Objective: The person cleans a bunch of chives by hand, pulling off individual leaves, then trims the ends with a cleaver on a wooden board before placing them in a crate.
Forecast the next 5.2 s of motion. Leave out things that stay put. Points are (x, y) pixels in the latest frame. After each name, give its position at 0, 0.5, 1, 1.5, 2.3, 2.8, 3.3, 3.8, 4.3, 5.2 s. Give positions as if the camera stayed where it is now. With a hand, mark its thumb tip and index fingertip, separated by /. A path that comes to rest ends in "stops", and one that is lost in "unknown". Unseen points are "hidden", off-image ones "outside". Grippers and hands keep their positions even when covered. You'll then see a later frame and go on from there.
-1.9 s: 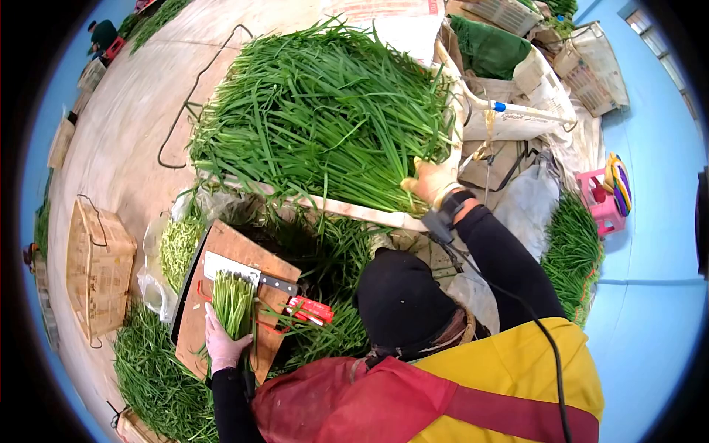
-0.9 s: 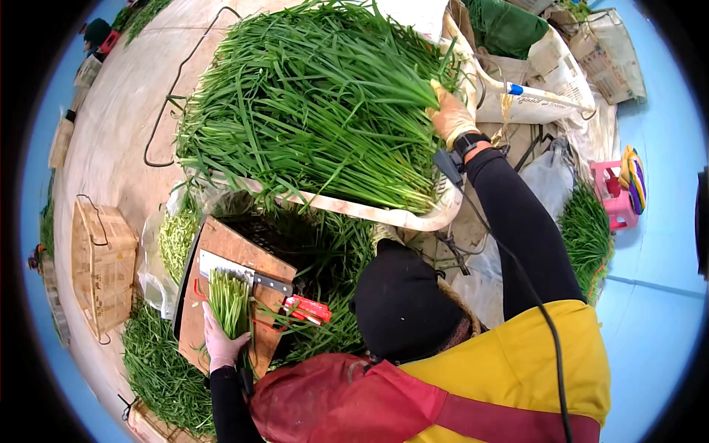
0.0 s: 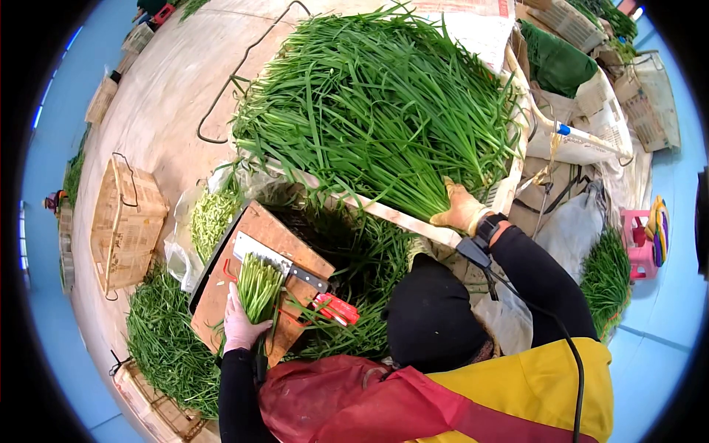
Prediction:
bunch of untrimmed green chives: (397, 175) (392, 176) (392, 177) (407, 182) (429, 191) (417, 219) (391, 193) (389, 211) (335, 245) (598, 319)
right hand: (433, 218)/(449, 172) (431, 219)/(441, 184) (437, 227)/(434, 178) (453, 215)/(436, 189) (455, 227)/(441, 217) (443, 255)/(430, 231) (418, 273)/(429, 200) (450, 196)/(465, 169) (446, 211)/(436, 197) (519, 394)/(517, 339)

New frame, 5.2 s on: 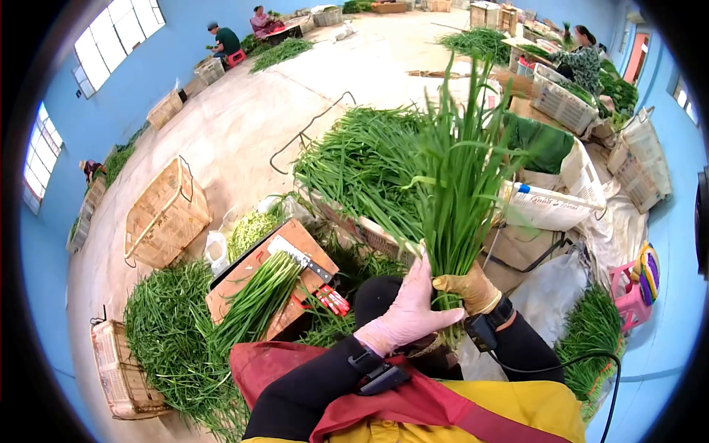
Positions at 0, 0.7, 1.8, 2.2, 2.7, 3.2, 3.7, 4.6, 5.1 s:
bunch of untrimmed green chives: (456, 205) (304, 280) (241, 333) (243, 359) (251, 379) (244, 383) (244, 387) (246, 385) (242, 392)
left hand: (458, 307)/(437, 241) (287, 296)/(311, 256) (222, 301)/(224, 302) (182, 339)/(190, 340) (203, 393)/(211, 394) (195, 403)/(206, 394) stops
right hand: (435, 280)/(431, 249) (375, 351)/(356, 325) (348, 342)/(324, 297) (314, 351)/(295, 325) (303, 343)/(293, 334) (302, 348)/(292, 349) (335, 321)/(327, 326) (322, 351)/(322, 347) (290, 376)/(299, 370)

